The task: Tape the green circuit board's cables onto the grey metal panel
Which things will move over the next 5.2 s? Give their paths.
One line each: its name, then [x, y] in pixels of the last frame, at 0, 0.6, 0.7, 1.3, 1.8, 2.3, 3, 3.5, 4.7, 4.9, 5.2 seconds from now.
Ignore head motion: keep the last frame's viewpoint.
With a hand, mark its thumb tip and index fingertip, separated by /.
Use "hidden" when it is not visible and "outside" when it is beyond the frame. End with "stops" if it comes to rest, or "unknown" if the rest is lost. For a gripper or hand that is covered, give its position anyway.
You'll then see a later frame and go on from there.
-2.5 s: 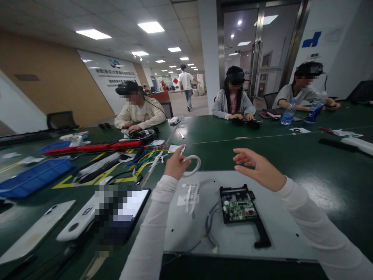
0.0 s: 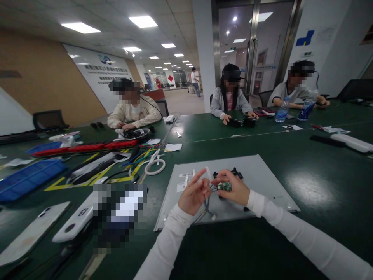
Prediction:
white tape strip: [208, 173] [212, 179] [213, 179] [210, 178] [207, 181] [207, 183] [206, 189] [204, 193] [207, 196] [209, 198] [209, 198]
left hand: [204, 182]/[206, 169] [205, 186]/[209, 172] [205, 185]/[208, 172] [200, 181]/[201, 171] [193, 179]/[196, 175] [188, 178]/[190, 172] [189, 180]/[192, 177] [192, 186]/[196, 183] [201, 196]/[203, 193] [209, 207]/[207, 192] [206, 208]/[207, 191]
right hand: [220, 193]/[218, 178] [219, 194]/[220, 191] [219, 193]/[220, 190] [222, 193]/[217, 188] [222, 187]/[219, 187] [222, 188]/[221, 190] [214, 193]/[214, 195] [214, 197]/[214, 198] [216, 204]/[212, 201] stops

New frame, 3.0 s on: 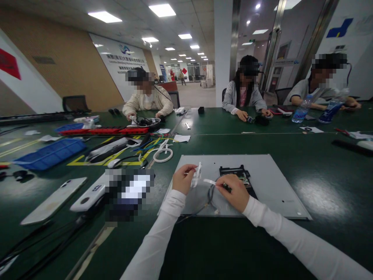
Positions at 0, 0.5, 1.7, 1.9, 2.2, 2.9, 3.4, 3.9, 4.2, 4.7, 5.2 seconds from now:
white tape strip: [210, 182] [208, 185] [210, 189] [212, 191] stops
left hand: [194, 171]/[197, 168] [196, 177]/[201, 175] [205, 188]/[207, 186] [212, 201]/[211, 185] [209, 201]/[211, 184] [205, 199]/[209, 185] [206, 198]/[209, 186] [208, 198]/[209, 189] stops
right hand: [218, 187]/[218, 188] [218, 191]/[218, 192] [219, 198]/[215, 194] [219, 197]/[215, 193] [219, 197]/[216, 193] [220, 196]/[219, 198] [219, 196]/[219, 197] [220, 196]/[219, 197] [219, 197]/[219, 197] [218, 198]/[218, 197] [224, 201]/[223, 202]

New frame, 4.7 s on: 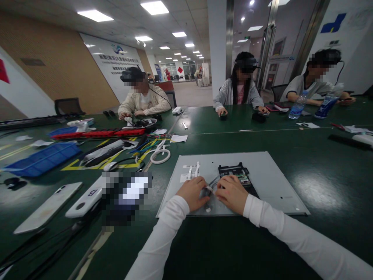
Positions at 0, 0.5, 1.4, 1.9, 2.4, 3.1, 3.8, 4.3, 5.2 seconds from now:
white tape strip: [190, 172] [190, 172] [189, 171] [188, 173] [189, 175] [191, 173] [189, 169] [240, 190] [255, 185]
left hand: [208, 199]/[208, 189] [208, 198]/[208, 187] [188, 180]/[192, 177] [187, 177]/[187, 174] [187, 174]/[186, 170] [190, 172]/[188, 168] [191, 166]/[187, 161] [237, 198]/[240, 189] [234, 194]/[242, 188]
right hand: [217, 198]/[217, 197] [223, 200]/[222, 201] [234, 202]/[223, 198] [263, 183]/[255, 181] [266, 187]/[258, 185] [268, 185]/[260, 184] [267, 187]/[259, 185] [257, 201]/[252, 190] [271, 181]/[270, 184]

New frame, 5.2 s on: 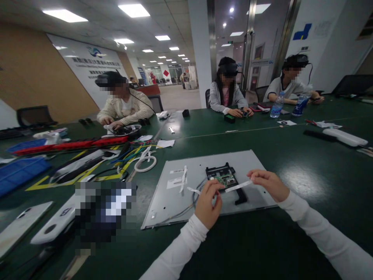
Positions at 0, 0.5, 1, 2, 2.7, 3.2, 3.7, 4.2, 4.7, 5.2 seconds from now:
left hand: [219, 198]/[226, 190] [223, 205]/[233, 197] [224, 207]/[233, 199] [226, 206]/[232, 198] [227, 207]/[233, 198] [226, 207]/[234, 197] [227, 205]/[231, 200] [227, 207]/[234, 197] [231, 207]/[234, 197] [235, 209]/[236, 195]
right hand: [253, 180]/[252, 183] [251, 182]/[251, 185] [250, 183]/[251, 185] [252, 182]/[253, 185] [250, 183]/[252, 186] [249, 189]/[251, 188] [250, 185]/[253, 186] [250, 184]/[254, 186] [249, 185]/[252, 185] [249, 188]/[251, 187]

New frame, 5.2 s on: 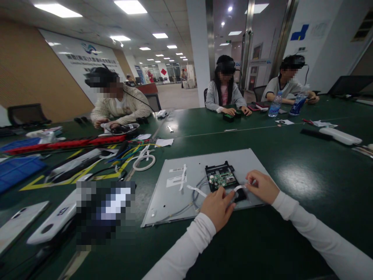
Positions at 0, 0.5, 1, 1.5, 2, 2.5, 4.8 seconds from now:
white tape strip: [239, 187] [239, 187] [239, 187] [239, 187] [240, 187] [242, 187] [227, 191]
left hand: [235, 206]/[235, 193] [234, 205]/[236, 192] [234, 205]/[235, 193] [234, 205]/[235, 193] [234, 205]/[236, 193] [234, 205]/[235, 193] [191, 199]/[196, 194]

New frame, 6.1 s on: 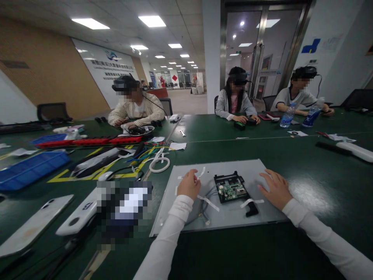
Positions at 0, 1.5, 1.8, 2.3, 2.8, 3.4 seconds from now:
white tape strip: [200, 175] [219, 174] stops
left hand: [197, 181]/[198, 172] [210, 181]/[215, 177] [207, 183]/[211, 178] [209, 184]/[213, 183] stops
right hand: [260, 185]/[260, 175] [229, 167]/[230, 169] [228, 167]/[230, 169] stops

